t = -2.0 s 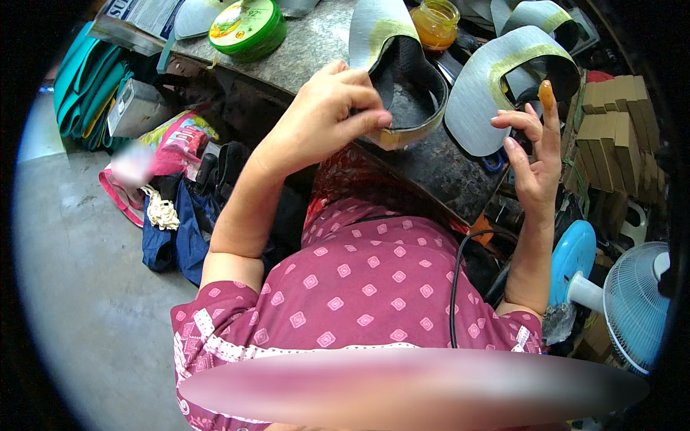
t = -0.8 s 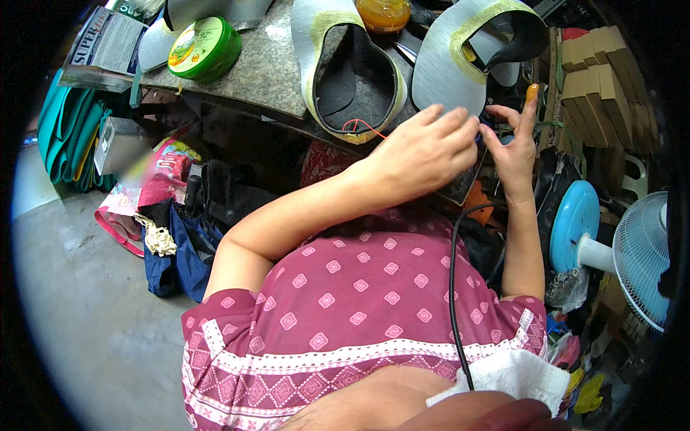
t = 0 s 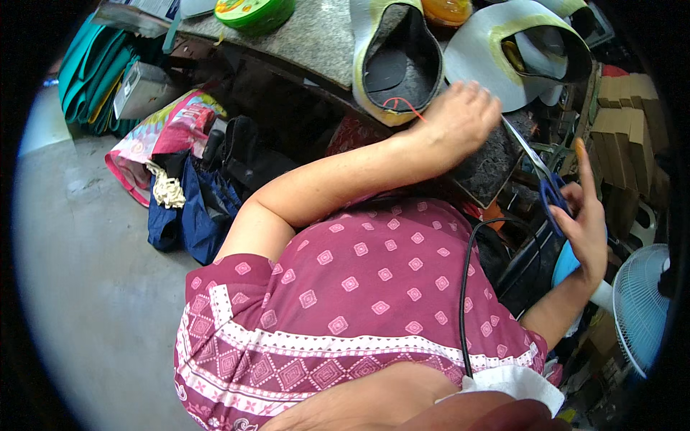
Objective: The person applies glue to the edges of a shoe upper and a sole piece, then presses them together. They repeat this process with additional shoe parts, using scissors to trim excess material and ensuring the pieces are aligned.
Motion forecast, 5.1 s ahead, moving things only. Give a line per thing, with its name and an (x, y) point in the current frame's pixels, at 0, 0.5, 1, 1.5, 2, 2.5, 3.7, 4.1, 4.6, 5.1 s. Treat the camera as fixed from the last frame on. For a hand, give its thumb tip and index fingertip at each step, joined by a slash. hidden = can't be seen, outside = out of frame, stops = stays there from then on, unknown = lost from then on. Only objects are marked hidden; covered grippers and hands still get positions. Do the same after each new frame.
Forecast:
gray shoe upper with black lining: (395, 54) (409, 39) (420, 45) (423, 69) (423, 72) (428, 82) (435, 95) (399, 79) (399, 79) (445, 27)
blue-handled scissors: (540, 170) (541, 173) (502, 147) (499, 147) (494, 143) (513, 149) (509, 148) (534, 121) (483, 104) (481, 130)
red thread: (401, 103) (428, 113) (420, 71) (422, 83) (423, 95) (424, 107) hidden (386, 56) hidden hidden
left hand: (481, 135)/(499, 106) (414, 110)/(409, 100) (426, 71)/(419, 60) (441, 86)/(425, 79) (438, 81)/(422, 76) (410, 90)/(422, 82) (420, 112)/(413, 106) (376, 60)/(363, 51) (355, 130)/(363, 64) (361, 62)/(363, 40)
right hand: (554, 215)/(579, 147) (557, 216)/(589, 140) (526, 197)/(543, 96) (514, 203)/(533, 90) (519, 199)/(525, 77) (530, 207)/(542, 86) (529, 215)/(526, 77) (545, 157)/(551, 62) (502, 135)/(527, 73) (478, 45)/outside

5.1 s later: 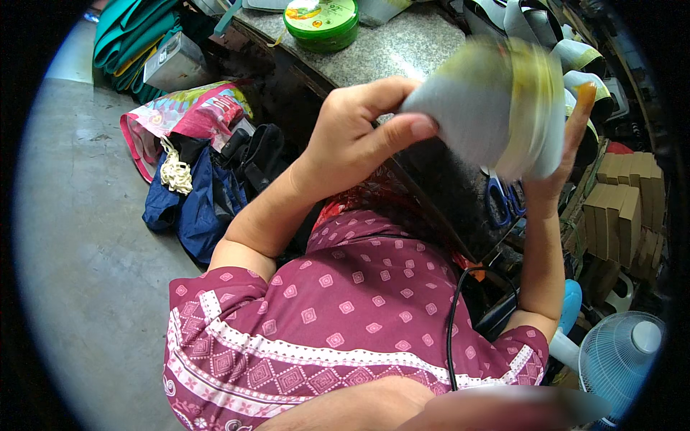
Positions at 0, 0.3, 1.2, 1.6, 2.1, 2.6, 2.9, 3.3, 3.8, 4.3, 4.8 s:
gray shoe upper with black lining: (496, 108) (458, 77) (367, 82) (366, 96) (384, 101) (385, 98) (377, 103) (374, 96) (388, 105) (444, 158) (450, 164)
left hand: (430, 120)/(429, 98) (441, 99)/(435, 76) (418, 106)/(444, 60) (431, 100)/(464, 60) (443, 109)/(476, 71) (446, 92)/(476, 47) (436, 80)/(459, 38) (413, 63)/(427, 25) (435, 67)/(444, 40) (464, 69)/(483, 70) (434, 98)/(436, 83)
right hand: (508, 121)/(589, 90) (503, 95)/(569, 36) (475, 120)/(457, 90) (475, 127)/(459, 93) (489, 136)/(470, 101) (473, 155)/(449, 120) (492, 135)/(464, 98) (539, 93)/(515, 69) (554, 66)/(529, 49) (581, 88)/(579, 54) (527, 97)/(557, 49)

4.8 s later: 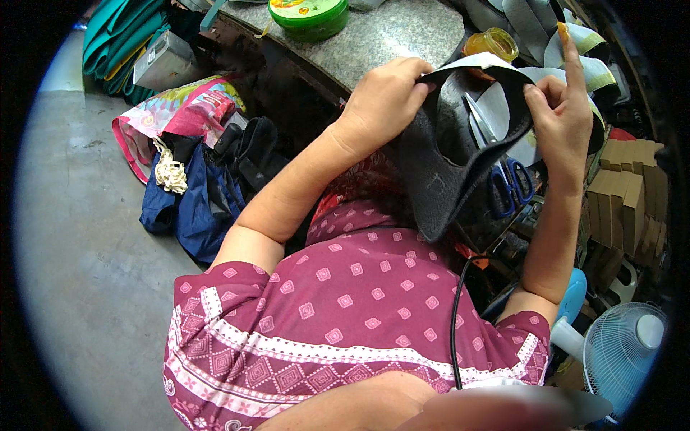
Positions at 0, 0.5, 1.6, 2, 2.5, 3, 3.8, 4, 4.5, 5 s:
gray shoe upper with black lining: (447, 151) (425, 147) (435, 132) (432, 129) (426, 110) (437, 110) (452, 114) (444, 122) (447, 132) (443, 140)
left hand: (428, 84)/(430, 69) (435, 68)/(427, 69) (432, 55)/(442, 64) (429, 50)/(440, 55) (413, 39)/(424, 46) (408, 100)/(406, 54) (412, 34)/(431, 27) (426, 35)/(444, 30) (434, 46)/(450, 45) (444, 52)/(458, 46)
right hand: (524, 82)/(554, 33) (458, 133)/(446, 94) (468, 139)/(454, 91) (465, 135)/(454, 104) (447, 148)/(423, 113) (495, 66)/(507, 37) (559, 117)/(487, 50) (514, 125)/(466, 49) (507, 163)/(472, 67) (536, 160)/(485, 62)

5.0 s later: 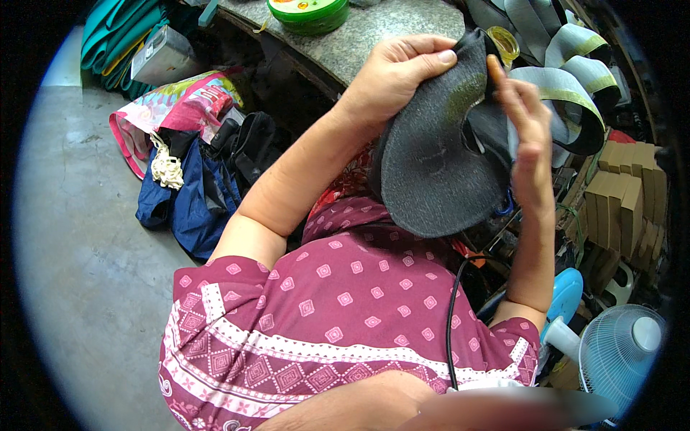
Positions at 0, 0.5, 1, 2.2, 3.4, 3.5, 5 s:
gray shoe upper with black lining: (442, 140) (433, 132) (425, 134) (436, 138) (432, 90) (434, 91) (443, 95)
left hand: (446, 52)/(460, 47) (441, 54)/(456, 49) (442, 50)/(453, 42) (448, 91)/(436, 71) (396, 66)/(408, 51) (399, 67)/(410, 51) (431, 66)/(442, 53)
right hand: (534, 165)/(487, 64) (462, 198)/(452, 90) (509, 188)/(459, 85) (481, 115)/(480, 49) (554, 45)/(538, 37) (546, 51)/(536, 48) (505, 150)/(460, 71)

